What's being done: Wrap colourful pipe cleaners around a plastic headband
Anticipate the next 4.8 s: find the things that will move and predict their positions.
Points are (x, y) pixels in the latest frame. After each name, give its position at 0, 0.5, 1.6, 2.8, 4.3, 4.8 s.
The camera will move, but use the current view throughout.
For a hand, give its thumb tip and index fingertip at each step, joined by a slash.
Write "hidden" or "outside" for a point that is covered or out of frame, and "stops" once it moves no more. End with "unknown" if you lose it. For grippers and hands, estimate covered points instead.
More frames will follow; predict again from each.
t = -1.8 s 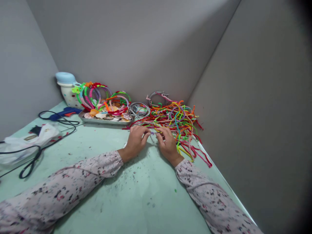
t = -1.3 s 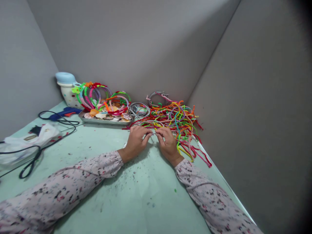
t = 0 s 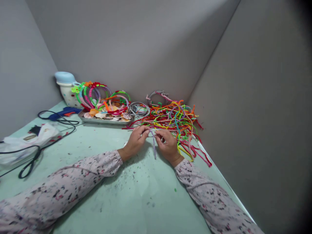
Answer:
light purple pipe cleaner: (154, 140) (155, 139) (153, 142) (154, 137) (157, 133) (157, 132)
left hand: (149, 131)/(151, 132) (150, 133)/(152, 134) (152, 134)/(152, 135) (152, 135)/(152, 135) stops
right hand: (157, 137)/(154, 133) (158, 136)/(155, 131) (157, 135)/(157, 133) (155, 136)/(157, 134) (156, 135)/(156, 138) (157, 135)/(156, 140)

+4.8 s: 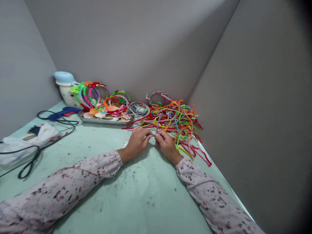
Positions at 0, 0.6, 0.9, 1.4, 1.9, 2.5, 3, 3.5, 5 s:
right hand: (157, 135)/(156, 140) (156, 134)/(155, 138) (157, 135)/(157, 131) (155, 135)/(153, 133) (155, 135)/(153, 132) (155, 135)/(153, 133) (156, 135)/(153, 134) (156, 136)/(154, 135) (160, 133)/(157, 131)

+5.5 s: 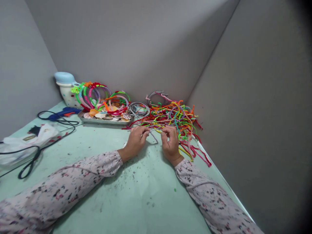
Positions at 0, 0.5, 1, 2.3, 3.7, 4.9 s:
thin grey headband: (156, 129) (154, 132) (154, 131) (155, 131) (155, 133) (154, 136)
right hand: (163, 133)/(162, 131) (156, 136)/(151, 136) (160, 133)/(157, 132) (162, 130)/(159, 135) (156, 136)/(155, 134) (154, 136)/(154, 137)

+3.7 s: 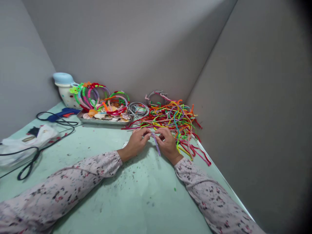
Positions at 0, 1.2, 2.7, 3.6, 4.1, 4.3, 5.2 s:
light purple pipe cleaner: (156, 140) (155, 135) (155, 131) (155, 131) (154, 131) (153, 132) (152, 135)

